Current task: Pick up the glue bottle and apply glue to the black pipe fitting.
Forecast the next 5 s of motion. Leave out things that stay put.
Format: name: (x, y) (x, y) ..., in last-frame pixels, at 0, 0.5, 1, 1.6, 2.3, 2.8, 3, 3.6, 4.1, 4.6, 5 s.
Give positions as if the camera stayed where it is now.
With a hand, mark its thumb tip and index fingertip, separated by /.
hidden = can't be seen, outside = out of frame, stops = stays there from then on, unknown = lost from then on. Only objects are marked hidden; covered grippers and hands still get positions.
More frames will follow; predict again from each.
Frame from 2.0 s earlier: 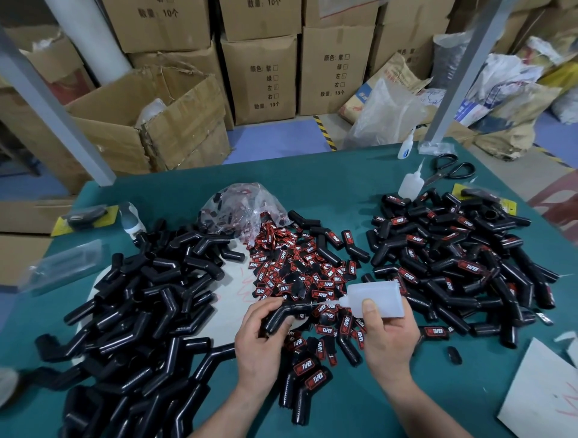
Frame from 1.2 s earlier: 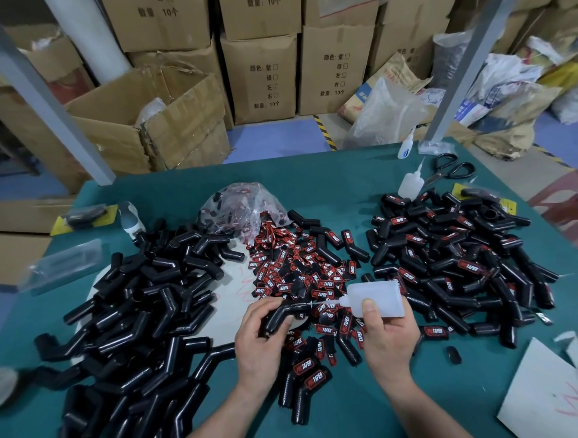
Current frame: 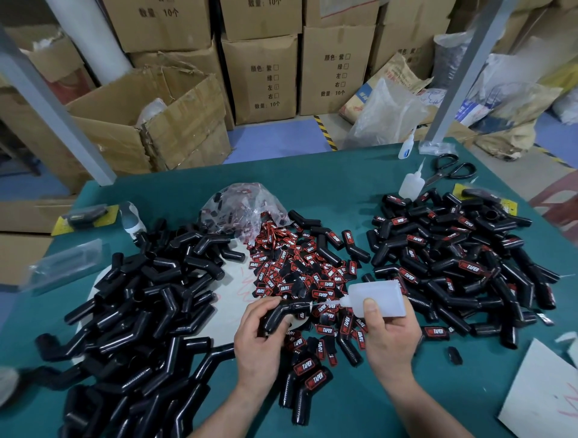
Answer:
right hand: (360, 298)/(373, 297) (365, 301)/(374, 296) (369, 301)/(378, 295) (363, 299)/(375, 295) (368, 299)/(377, 295) (369, 301)/(375, 295) (366, 296)/(377, 293) (372, 298)/(380, 292) (369, 300)/(377, 295) stops

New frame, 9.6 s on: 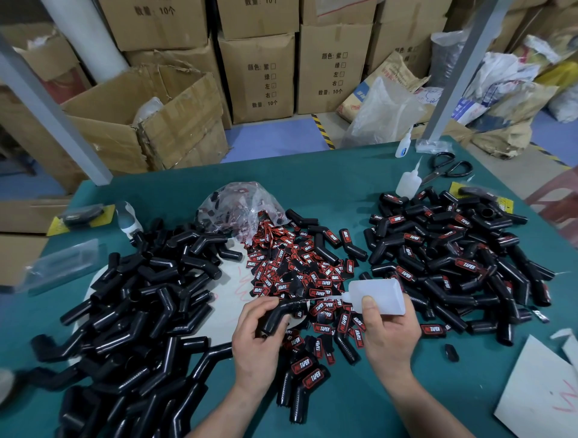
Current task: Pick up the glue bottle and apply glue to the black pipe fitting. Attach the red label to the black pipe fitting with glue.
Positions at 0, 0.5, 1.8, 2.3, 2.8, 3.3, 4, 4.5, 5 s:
translucent white glue bottle: (376, 297) (376, 297) (370, 301) (359, 285) (369, 281) (365, 281) stops
right hand: (365, 296)/(376, 291) (371, 300)/(380, 290) (365, 306)/(370, 296) (354, 289)/(361, 276) (365, 284)/(375, 281) (356, 284)/(366, 273) (303, 315)/(315, 297) (319, 308)/(315, 299) (323, 304)/(321, 291)

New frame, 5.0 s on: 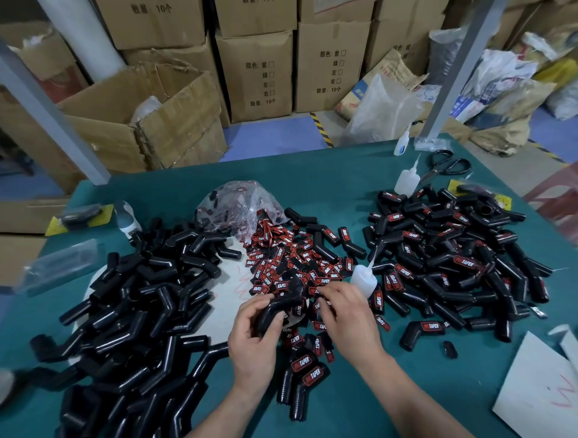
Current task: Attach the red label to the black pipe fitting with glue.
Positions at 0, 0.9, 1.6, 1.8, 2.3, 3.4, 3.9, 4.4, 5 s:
black angled pipe fitting: (277, 307) (283, 311) (275, 308) (274, 307) (277, 308) (283, 312) (285, 315) (284, 318) (289, 322)
small red label: hidden (315, 308) (302, 316) (300, 318) (301, 320) (320, 309) (322, 306) (321, 308) (308, 312)
left hand: (281, 314)/(270, 301) (285, 318)/(273, 301) (286, 321)/(270, 303) (285, 317)/(268, 301) (288, 319)/(271, 302) (290, 319)/(280, 299) (292, 320)/(282, 300) (289, 323)/(281, 304) (294, 324)/(289, 305)
right hand: (322, 302)/(321, 289) (318, 316)/(314, 302) (307, 317)/(307, 307) (306, 316)/(305, 313) (306, 323)/(304, 322) (327, 306)/(326, 295) (332, 305)/(330, 297) (333, 309)/(331, 303) (322, 317)/(319, 310)

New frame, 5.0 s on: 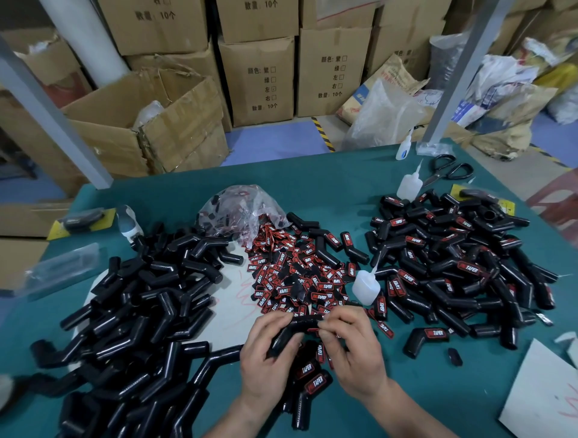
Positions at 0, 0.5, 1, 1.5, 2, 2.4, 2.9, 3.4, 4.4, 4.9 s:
right hand: (325, 324)/(322, 317) (339, 315)/(332, 309) (337, 317)/(331, 309) (336, 319)/(332, 311) (318, 323)/(314, 317) stops

